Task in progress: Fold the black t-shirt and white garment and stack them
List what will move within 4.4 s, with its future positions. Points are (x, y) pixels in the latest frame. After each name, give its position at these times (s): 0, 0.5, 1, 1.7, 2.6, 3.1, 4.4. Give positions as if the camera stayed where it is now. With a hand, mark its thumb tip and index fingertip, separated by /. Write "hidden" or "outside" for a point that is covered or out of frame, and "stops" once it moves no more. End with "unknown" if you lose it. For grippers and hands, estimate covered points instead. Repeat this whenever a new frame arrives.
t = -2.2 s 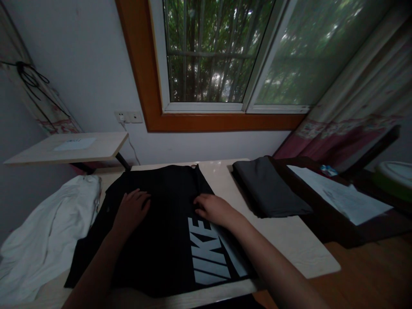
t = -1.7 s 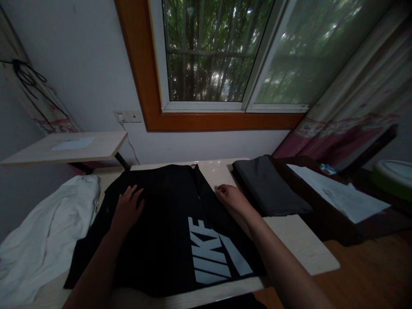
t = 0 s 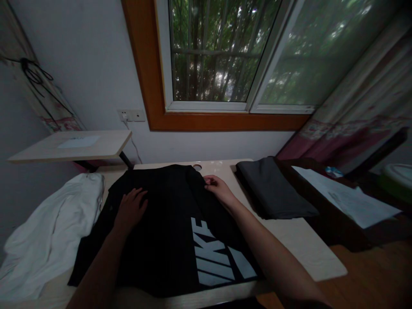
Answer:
right hand: (206, 187)/(204, 179) (213, 182)/(211, 182) (214, 179)/(214, 172) (232, 165)/(227, 159) (219, 176)/(219, 169) (192, 184)/(194, 174) (178, 194)/(178, 182)

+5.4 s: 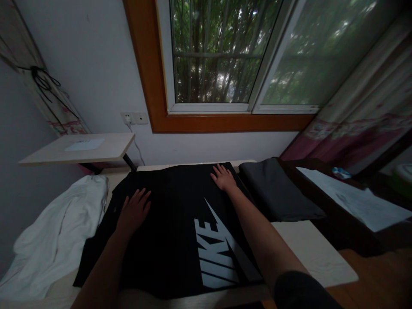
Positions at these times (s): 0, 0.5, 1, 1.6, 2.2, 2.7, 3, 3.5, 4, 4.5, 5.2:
right hand: (211, 174)/(214, 167) (218, 175)/(221, 167) (204, 198)/(204, 186) (223, 191)/(225, 182) (198, 210)/(200, 195) (226, 198)/(229, 188) (227, 198)/(229, 188) (200, 205)/(200, 193) (186, 207)/(184, 195) (210, 198)/(209, 189) (223, 195)/(223, 187)

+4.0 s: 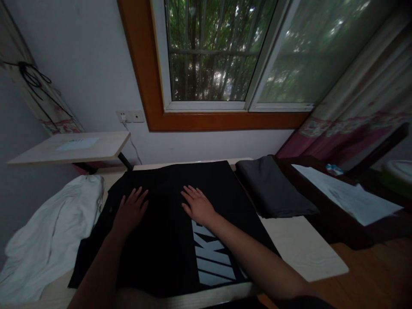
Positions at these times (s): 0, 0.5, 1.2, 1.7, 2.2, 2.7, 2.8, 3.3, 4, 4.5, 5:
left hand: (146, 203)/(148, 192) (146, 203)/(148, 192) (151, 205)/(156, 195) (152, 189)/(150, 179) (130, 188)/(127, 180) (130, 188)/(127, 179) (130, 188)/(128, 179) (130, 188)/(127, 179) (129, 189)/(127, 180) (129, 189)/(127, 180) (131, 185)/(124, 178)
right hand: (183, 205)/(181, 193) (207, 196)/(206, 187) (220, 193)/(220, 184) (220, 193)/(220, 184) (220, 192)/(220, 184) (178, 191)/(180, 179) (173, 189)/(174, 178) (207, 173)/(210, 166) (218, 176)/(222, 168) stops

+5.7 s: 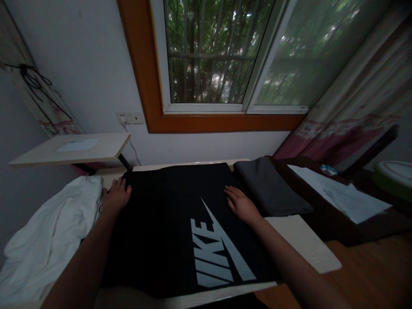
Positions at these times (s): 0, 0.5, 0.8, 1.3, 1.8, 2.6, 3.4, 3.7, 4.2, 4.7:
left hand: (129, 188)/(125, 180) (125, 193)/(128, 186) (117, 205)/(117, 196) (109, 214)/(107, 201) (108, 215)/(110, 201) (104, 221)/(107, 211) (117, 265)/(125, 249) (120, 255)/(126, 239) (146, 218)/(148, 204) (150, 210)/(152, 197)
right hand: (228, 198)/(222, 191) (238, 214)/(229, 205) (238, 213)/(229, 205) (238, 213)/(229, 204) (234, 209)/(226, 200) (235, 217)/(227, 213) (248, 222)/(238, 216) (248, 220)/(240, 214) (215, 209)/(210, 198) (204, 201)/(201, 191)

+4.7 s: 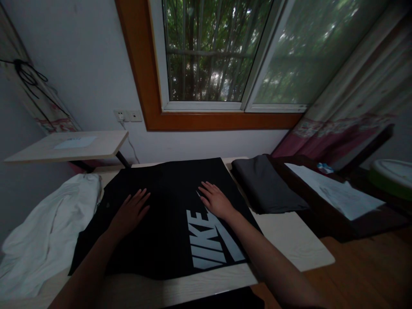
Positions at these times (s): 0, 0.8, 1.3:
left hand: (148, 208)/(151, 195) (135, 224)/(138, 220) (116, 271)/(132, 247)
right hand: (202, 199)/(199, 188) (239, 212)/(229, 207) (246, 219)/(247, 210)

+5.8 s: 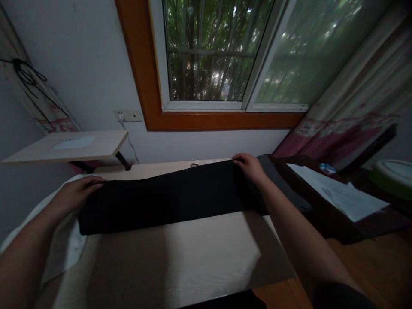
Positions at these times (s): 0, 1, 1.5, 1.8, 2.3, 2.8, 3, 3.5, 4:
black Nike t-shirt: (169, 199) (168, 202) (166, 209) (166, 209) (167, 208) (167, 208) (168, 207) (168, 209) (168, 211)
left hand: (102, 181)/(101, 180) (111, 199)/(112, 190) unknown
right hand: (234, 161)/(232, 159) (220, 184)/(220, 178) (222, 179)/(217, 172) (221, 172)/(218, 170) (228, 168)/(228, 168) (226, 171)/(229, 168) (229, 184)/(232, 173) (241, 195)/(239, 186) (245, 204)/(243, 195)

